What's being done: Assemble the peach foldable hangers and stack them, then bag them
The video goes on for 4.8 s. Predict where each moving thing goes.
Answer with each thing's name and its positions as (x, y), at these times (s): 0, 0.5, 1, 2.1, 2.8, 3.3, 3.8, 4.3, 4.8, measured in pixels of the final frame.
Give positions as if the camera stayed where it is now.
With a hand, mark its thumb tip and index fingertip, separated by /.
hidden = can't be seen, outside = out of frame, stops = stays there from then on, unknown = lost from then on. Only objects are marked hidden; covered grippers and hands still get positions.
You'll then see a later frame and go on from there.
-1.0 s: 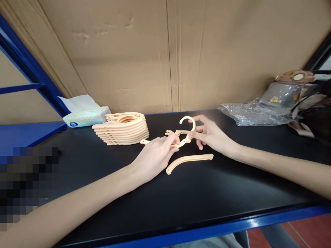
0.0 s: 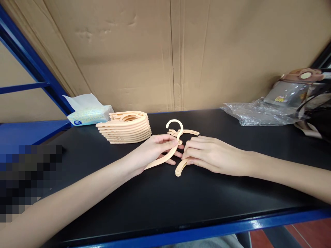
peach foldable hanger with hook: (174, 146) (172, 146) (175, 146) (178, 148) (179, 149) (184, 150) (182, 149) (194, 147) (194, 141)
curved peach hanger arm: (186, 161) (191, 149) (192, 146) (193, 153) (196, 149) (194, 142) (189, 138) (194, 133) (192, 131)
left hand: (182, 142)/(184, 146) (179, 142)/(180, 142) (181, 142)/(183, 142) (184, 149)/(185, 150) (187, 158)/(172, 161) (188, 161)/(171, 166) (189, 159)/(172, 164) (185, 159)/(180, 157) (179, 147)/(185, 142)
right hand: (188, 162)/(184, 163) (188, 151)/(198, 154) (188, 151)/(197, 150) (186, 155)/(203, 158) (187, 154)/(203, 152) (187, 160)/(187, 136) (187, 152)/(184, 142) (195, 138)/(192, 134) (199, 135)/(195, 139)

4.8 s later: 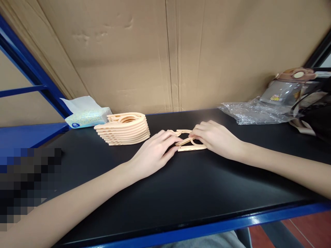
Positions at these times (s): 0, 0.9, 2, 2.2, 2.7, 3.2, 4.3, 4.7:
peach foldable hanger with hook: (192, 141) (208, 132) (200, 136) (201, 135) (199, 134) (197, 135) (195, 138) (195, 138)
curved peach hanger arm: (190, 132) (208, 124) (200, 128) (200, 127) (199, 126) (196, 125) (195, 131) (194, 131)
small peach hanger end clip: (176, 138) (177, 145) (169, 133) (172, 139) (175, 143) (174, 148) (177, 151) hidden
left hand: (177, 147)/(183, 142) (162, 145)/(168, 144) (171, 138)/(178, 128) (174, 139)/(176, 147) (174, 146)/(168, 152) (179, 153)/(167, 155) (178, 154)/(168, 155) (178, 155)/(167, 157)
right hand: (197, 135)/(193, 139) (191, 143)/(195, 144) (187, 148)/(189, 146) (189, 149)/(189, 147) (186, 148)/(189, 150) (186, 151)/(188, 151) (187, 153)/(184, 153) (187, 154)/(184, 155)

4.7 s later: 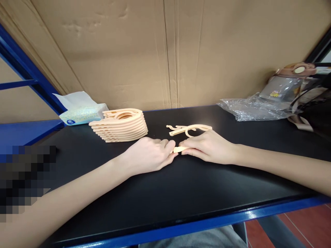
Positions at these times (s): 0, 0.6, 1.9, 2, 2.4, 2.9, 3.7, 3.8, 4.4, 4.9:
peach foldable hanger with hook: (193, 134) (192, 133) (191, 134) (190, 134) (190, 137) (190, 137) (184, 149) (183, 152) (169, 152) (170, 150)
curved peach hanger arm: (192, 127) (191, 121) (190, 120) (190, 120) (189, 121) (186, 124) (188, 143) (187, 145) (175, 164) (179, 160)
small peach hanger end clip: hidden hidden (174, 130) (176, 130) (183, 135) hidden hidden hidden hidden hidden
left hand: (176, 152)/(164, 154) (176, 151)/(170, 151) (166, 144)/(177, 148) (169, 144)/(177, 150) (180, 155)/(181, 151) (175, 156)/(182, 157) (176, 147)/(167, 150) (177, 150)/(165, 150) (167, 144)/(165, 143) (165, 141)/(167, 142)
right hand: (184, 151)/(181, 152) (185, 150)/(181, 144) (198, 124)/(190, 127) (198, 124)/(190, 126) (195, 124)/(188, 127) (192, 127)/(189, 129) (190, 140)/(182, 144) (190, 144)/(180, 146) (186, 163)/(182, 158) (186, 136)/(180, 131)

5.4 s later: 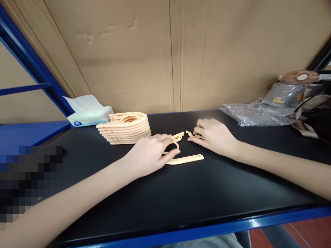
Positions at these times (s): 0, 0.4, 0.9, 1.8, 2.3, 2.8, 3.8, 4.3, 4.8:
peach foldable hanger with hook: (176, 150) (175, 144) (177, 138) (177, 138) (177, 137) (177, 136) (179, 138) (182, 141) (181, 142)
curved peach hanger arm: (184, 160) (182, 152) (182, 143) (182, 142) (181, 141) (180, 140) (182, 143) (184, 146) (183, 146)
small peach hanger end clip: (190, 134) (194, 137) (193, 134) (196, 137) (195, 135) (195, 135) (194, 140) (200, 143) (202, 143)
left hand: (178, 151)/(174, 144) (179, 153)/(179, 139) (180, 146)/(175, 151) (179, 146)/(179, 150) (179, 145)/(178, 150) (179, 146)/(177, 150) (180, 147)/(178, 153) (180, 150)/(178, 155) (181, 151)/(180, 153)
right hand: (190, 137)/(198, 137) (194, 138)/(198, 140) (195, 134)/(197, 140) (192, 140)/(201, 144) (190, 139)/(199, 142) (190, 138)/(199, 141) (192, 142)/(200, 141) (191, 146)/(202, 146) (190, 148)/(204, 147)

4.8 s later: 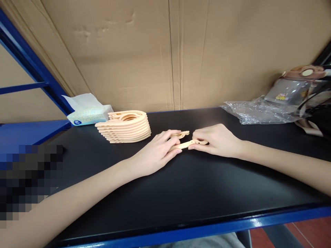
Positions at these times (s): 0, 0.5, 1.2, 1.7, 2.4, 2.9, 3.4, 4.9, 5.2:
peach foldable hanger with hook: (181, 141) (177, 143) (175, 147) (177, 148) (179, 145) (180, 145) (188, 148) (185, 150) (183, 139)
curved peach hanger arm: (183, 145) (179, 150) (181, 157) (184, 160) (178, 153) (178, 155) (198, 150) hidden (185, 130)
small peach hanger end clip: (202, 142) (204, 147) (199, 152) (190, 148) (188, 143) hidden hidden hidden hidden
left hand: (181, 150)/(180, 152) (184, 156)/(181, 142) (186, 164)/(183, 137) (186, 167)/(183, 134) (184, 161)/(182, 130) (178, 144)/(182, 143) (171, 145)/(181, 142) (185, 163)/(186, 137) (183, 153)/(181, 130)
right hand: (189, 147)/(204, 146) (193, 156)/(206, 149) (191, 149)/(197, 151) (189, 157)/(191, 153) (197, 150)/(184, 149) (193, 148)/(195, 150) (189, 142)/(194, 139) (190, 150)/(183, 146) (192, 131)/(190, 130)

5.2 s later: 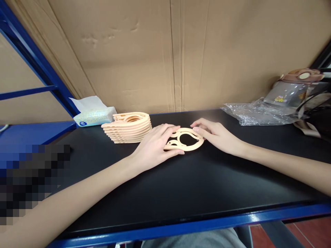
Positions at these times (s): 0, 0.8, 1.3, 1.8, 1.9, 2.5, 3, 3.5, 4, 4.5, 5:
peach foldable hanger with hook: (185, 139) (185, 140) (185, 140) (184, 140) (184, 141) (136, 100) (133, 108) (130, 115) stops
left hand: (185, 153)/(182, 130) (184, 156)/(183, 128) (183, 157)/(184, 128) (182, 155)/(183, 129) (181, 154)/(184, 129) (135, 116)/(136, 94) unknown
right hand: (194, 131)/(191, 131) (192, 136)/(200, 141) (192, 136)/(197, 141) (192, 136)/(198, 142) (192, 137)/(199, 142) (194, 126)/(193, 137) (193, 130)/(192, 139) (193, 131)/(192, 140) stops

